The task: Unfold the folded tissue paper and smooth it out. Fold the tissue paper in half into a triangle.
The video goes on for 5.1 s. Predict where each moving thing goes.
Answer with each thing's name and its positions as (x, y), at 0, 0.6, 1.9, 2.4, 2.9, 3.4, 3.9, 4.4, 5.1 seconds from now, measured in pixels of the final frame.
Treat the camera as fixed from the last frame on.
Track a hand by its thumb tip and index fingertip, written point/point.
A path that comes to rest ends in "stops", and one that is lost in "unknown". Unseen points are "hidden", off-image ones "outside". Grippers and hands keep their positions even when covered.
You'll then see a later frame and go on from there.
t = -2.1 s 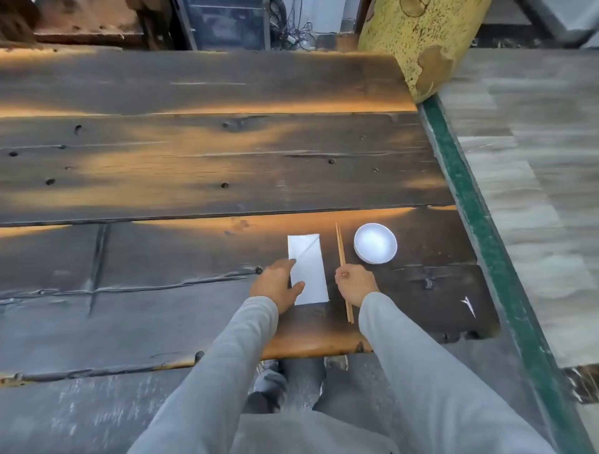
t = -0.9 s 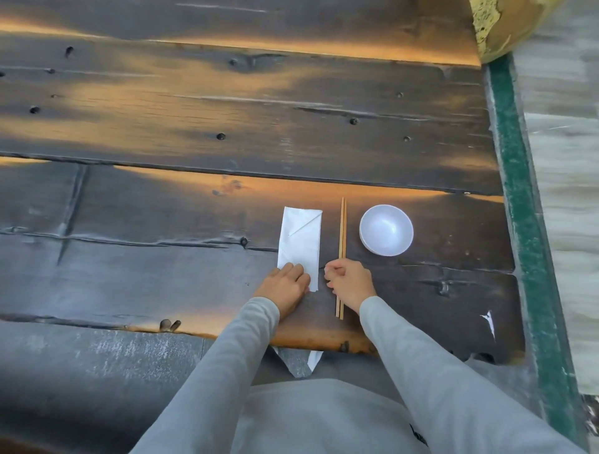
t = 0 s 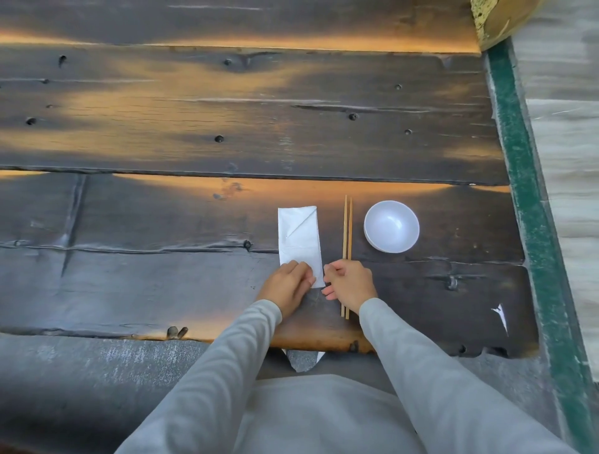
white tissue paper: (299, 247) (289, 249) (274, 246) (268, 245) (267, 244) (274, 247) (272, 246) (278, 245) (288, 235)
left hand: (311, 276)/(305, 278) (250, 267)/(250, 266) (305, 264)/(309, 254) (216, 257)/(232, 252) (280, 265)/(281, 237) (293, 265)/(286, 242) (287, 263)/(283, 235) (279, 261)/(284, 228) (280, 245)/(270, 222)
right hand: (331, 268)/(325, 274) (320, 268)/(324, 275) (329, 265)/(326, 274) (316, 263)/(313, 271) (287, 270)/(291, 250) (292, 256)/(300, 230) (283, 261)/(298, 234) (285, 254)/(306, 226) (284, 244)/(300, 223)

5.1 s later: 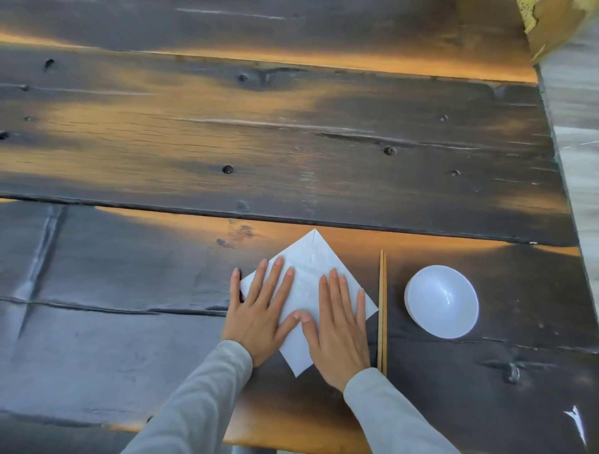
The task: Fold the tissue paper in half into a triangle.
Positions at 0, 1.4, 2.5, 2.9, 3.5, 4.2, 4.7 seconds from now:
white tissue paper: (308, 298) (295, 299) (292, 301) (288, 308) (295, 310) (299, 305) (297, 301)
left hand: (298, 312)/(284, 276) (287, 327)/(279, 277) (279, 352)/(286, 342) (281, 352)/(282, 340) (276, 310)/(273, 311) (280, 296)/(277, 275) (269, 292)/(267, 279)
right hand: (303, 313)/(323, 281) (292, 310)/(318, 273) (303, 363)/(301, 341) (305, 353)/(299, 345) (323, 307)/(321, 311) (320, 293)/(321, 293) (320, 281)/(322, 283)

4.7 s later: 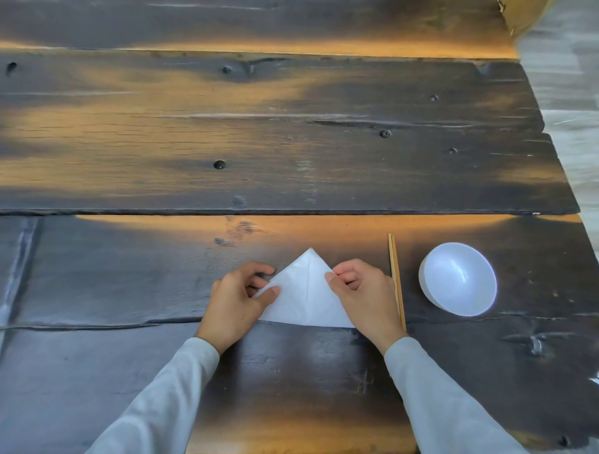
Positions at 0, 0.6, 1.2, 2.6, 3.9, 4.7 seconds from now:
white tissue paper: (308, 295) (306, 295) (302, 293) (312, 295) (283, 293) (284, 294)
left hand: (277, 288)/(274, 275) (272, 285)/(268, 278) (303, 343)/(308, 309) (277, 352)/(264, 305) (283, 347)/(278, 308) (250, 344)/(232, 304)
right hand: (330, 272)/(332, 274) (328, 271)/(331, 274) (321, 305)/(338, 270) (309, 357)/(339, 316) (256, 356)/(279, 309) (312, 349)/(330, 310)

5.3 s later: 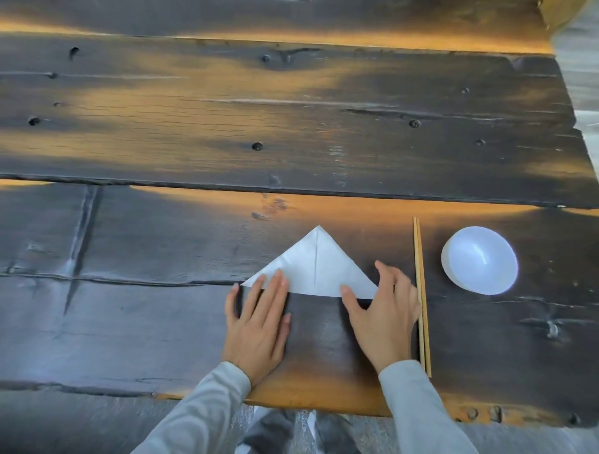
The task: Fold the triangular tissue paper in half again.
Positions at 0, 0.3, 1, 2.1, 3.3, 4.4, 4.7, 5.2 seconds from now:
white tissue paper: (315, 269) (318, 267) (323, 267) (334, 276) (329, 274) (329, 271) stops
left hand: (286, 313)/(282, 279) (312, 313)/(315, 284) (338, 318)/(329, 292) (324, 295)/(329, 294) (311, 257)/(308, 264) (314, 246)/(307, 259) stops
right hand: (346, 288)/(376, 267) (346, 284)/(368, 281) (352, 292)/(360, 283) (344, 305)/(345, 283) (351, 274)/(352, 273) (352, 274)/(353, 272) (352, 274)/(352, 271) (334, 288)/(343, 264)

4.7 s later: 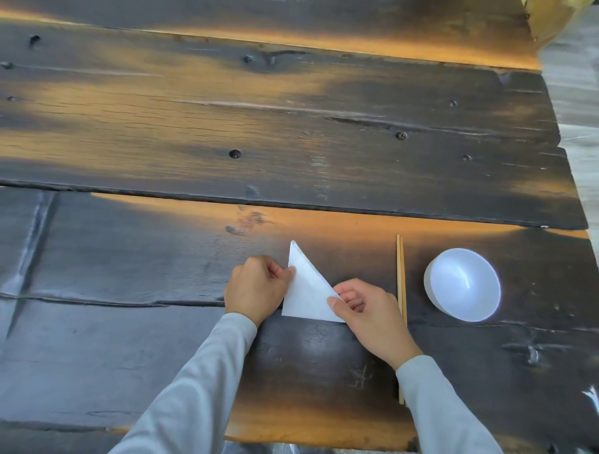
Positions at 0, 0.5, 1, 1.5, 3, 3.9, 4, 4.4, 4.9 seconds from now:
left hand: (290, 264)/(281, 280) (290, 267)/(280, 281) (291, 266)/(280, 280) (287, 266)/(279, 285) (292, 350)/(292, 314) (297, 309)/(299, 270) (300, 302)/(302, 265) (299, 298)/(300, 262) (300, 296)/(302, 259)
right hand: (330, 296)/(331, 292) (310, 314)/(321, 287) (307, 356)/(336, 312) (313, 356)/(342, 312) (301, 356)/(302, 313) (307, 354)/(339, 311) (308, 353)/(339, 312) (268, 334)/(301, 291) (305, 340)/(336, 302)

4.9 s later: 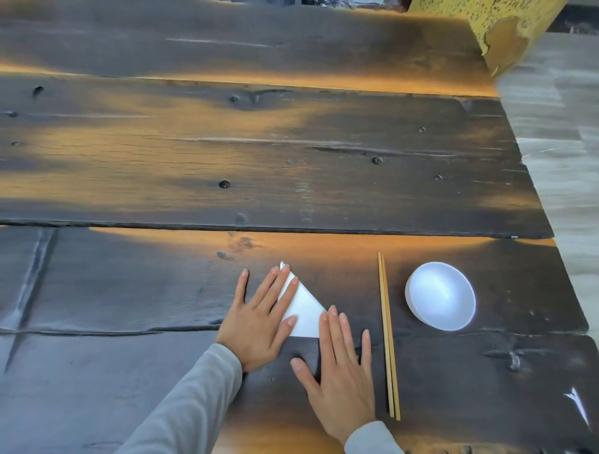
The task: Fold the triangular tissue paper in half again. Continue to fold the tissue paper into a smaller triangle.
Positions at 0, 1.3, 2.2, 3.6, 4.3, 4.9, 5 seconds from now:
white tissue paper: (300, 310) (303, 307) (312, 328) (314, 323) (317, 314) stops
left hand: (290, 315)/(290, 280) (290, 355)/(296, 328) (292, 353)/(294, 344) (295, 344)/(293, 330) (292, 324)/(295, 318) stops
right hand: (296, 358)/(325, 319) (318, 329)/(332, 327) (312, 350)/(320, 333) (319, 334)/(315, 338) (328, 304)/(328, 307) (335, 295)/(335, 300) (335, 296)/(334, 301)

